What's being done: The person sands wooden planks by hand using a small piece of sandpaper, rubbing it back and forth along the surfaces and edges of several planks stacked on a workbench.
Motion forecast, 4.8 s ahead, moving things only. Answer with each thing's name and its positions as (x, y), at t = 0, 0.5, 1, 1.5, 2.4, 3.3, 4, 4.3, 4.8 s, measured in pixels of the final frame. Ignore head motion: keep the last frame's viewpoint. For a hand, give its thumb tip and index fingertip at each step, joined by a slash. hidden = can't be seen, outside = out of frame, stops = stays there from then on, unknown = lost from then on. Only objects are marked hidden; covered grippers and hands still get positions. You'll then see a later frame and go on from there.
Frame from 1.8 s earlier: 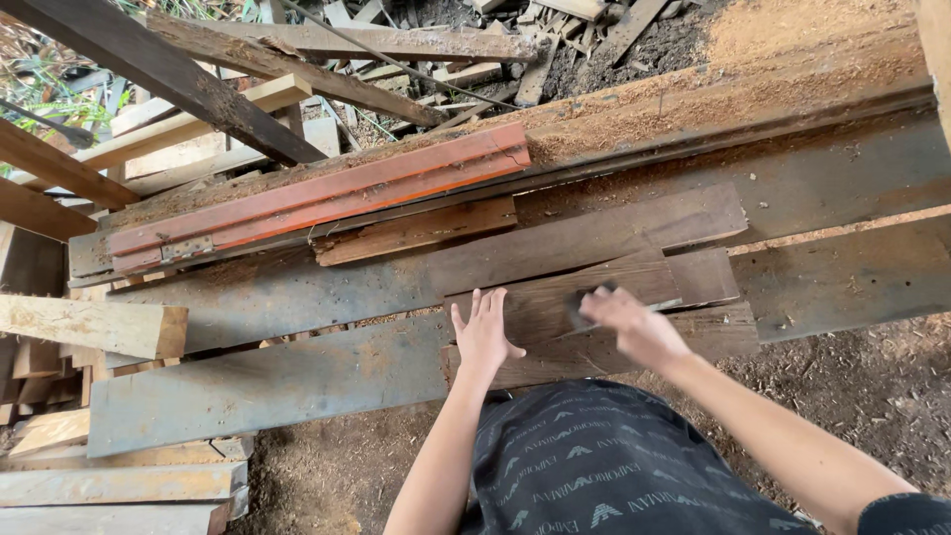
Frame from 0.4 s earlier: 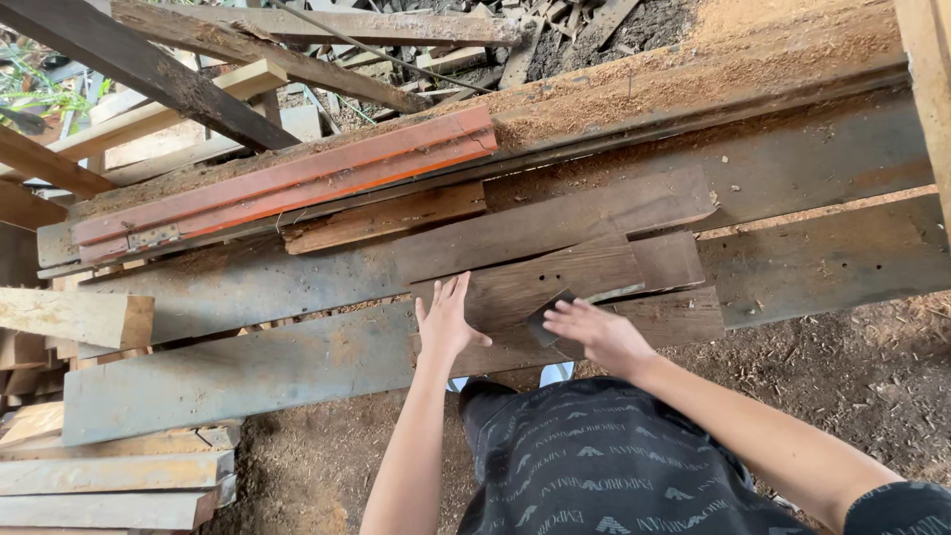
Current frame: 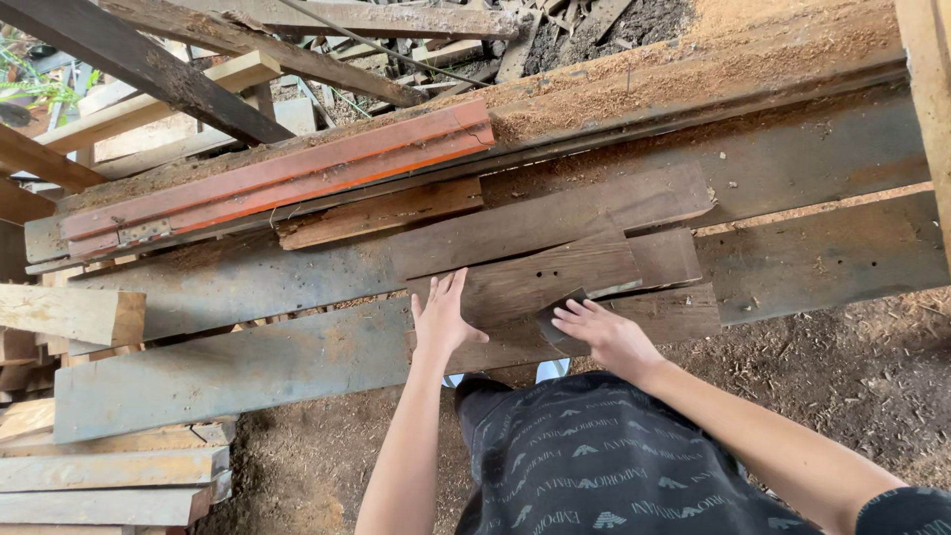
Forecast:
small dark sandpaper piece: (566, 322) (665, 280) (568, 348) (628, 318) (652, 305) (588, 257) (685, 219) (662, 230) (629, 245)
short brown wood-grained plank with two holes: (532, 284) (537, 285) (539, 286) (539, 282) (541, 253) (568, 265) (580, 268) (565, 272) (565, 273)
left hand: (483, 346)/(462, 268) (485, 344)/(465, 266) (485, 343)/(466, 267) (520, 333)/(506, 259) (503, 281)/(509, 226) (534, 297)/(524, 260) stops
right hand: (603, 328)/(563, 308) (681, 318)/(669, 282) (604, 364)/(573, 343) (642, 325)/(637, 315) (660, 307)/(665, 295) (590, 256)/(596, 246) (672, 229)/(678, 221) (603, 264)/(583, 255) (611, 265)/(590, 255)

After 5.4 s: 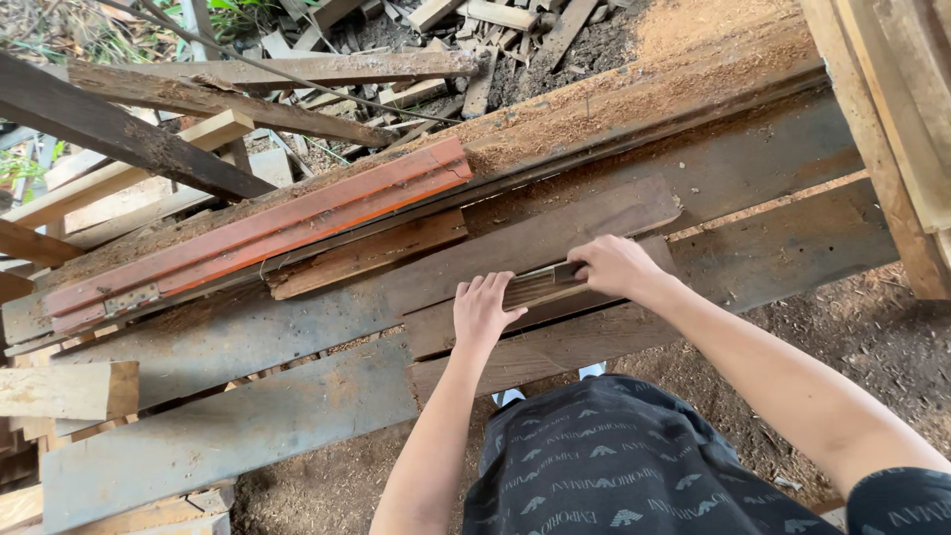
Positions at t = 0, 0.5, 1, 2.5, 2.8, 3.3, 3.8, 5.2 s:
small dark sandpaper piece: (571, 273) (595, 262) (630, 277) (593, 264) (592, 264) (554, 283) (503, 298) (483, 302)
left hand: (522, 310)/(507, 276) (522, 310)/(507, 277) (519, 312)/(505, 279) (518, 316)/(502, 281) (505, 323)/(496, 281) (482, 327)/(469, 298) stops
right hand: (580, 266)/(573, 260) (608, 258)/(595, 248) (639, 262)/(625, 251) (607, 291)/(583, 263) (601, 286)/(579, 262) (573, 302)/(554, 276) (530, 315)/(506, 291) (508, 315)/(483, 296)

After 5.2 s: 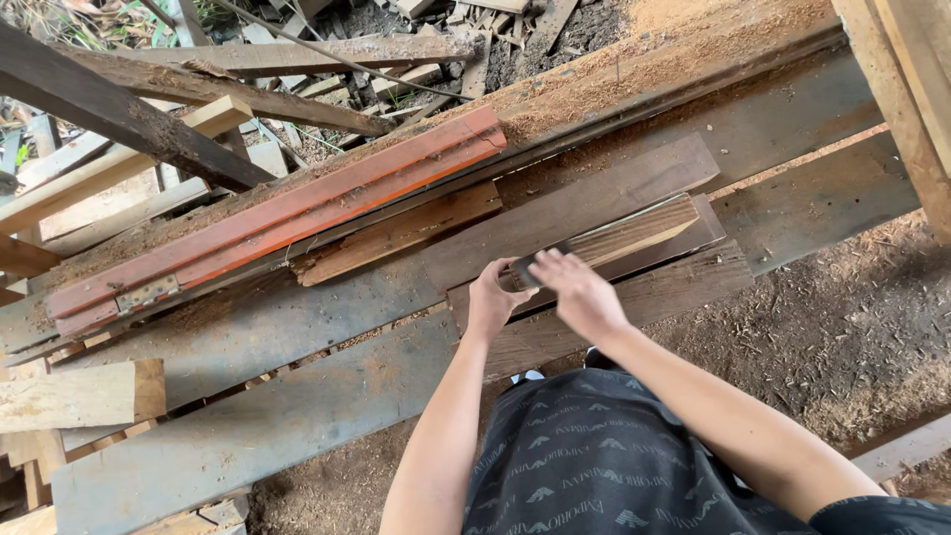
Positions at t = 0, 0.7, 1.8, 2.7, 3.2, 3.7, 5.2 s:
small dark sandpaper piece: (539, 266) (550, 252) (527, 270) (588, 244) (607, 236) (602, 238) (632, 227)
right hand: (566, 277)/(539, 260) (567, 275)/(541, 251) (558, 288)/(528, 264) (598, 268)/(575, 238) (611, 261)/(590, 233) (605, 266)/(581, 238) (643, 249)/(619, 226)

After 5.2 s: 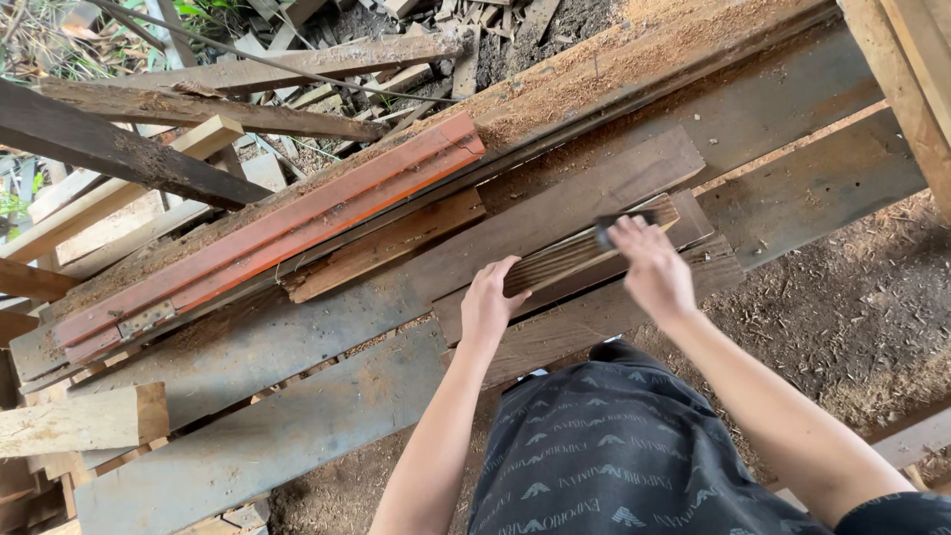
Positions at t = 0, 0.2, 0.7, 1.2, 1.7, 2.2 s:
small dark sandpaper piece: (620, 229) (603, 233) (623, 223) (637, 217) (646, 209) (659, 204)
left hand: (526, 292)/(515, 259) (531, 290)/(519, 256) (553, 287)/(544, 249) stops
right hand: (632, 251)/(606, 229) (620, 253)/(593, 232) (634, 248)/(610, 225) (644, 243)/(618, 220) (655, 238)/(628, 213) (664, 231)/(639, 211)

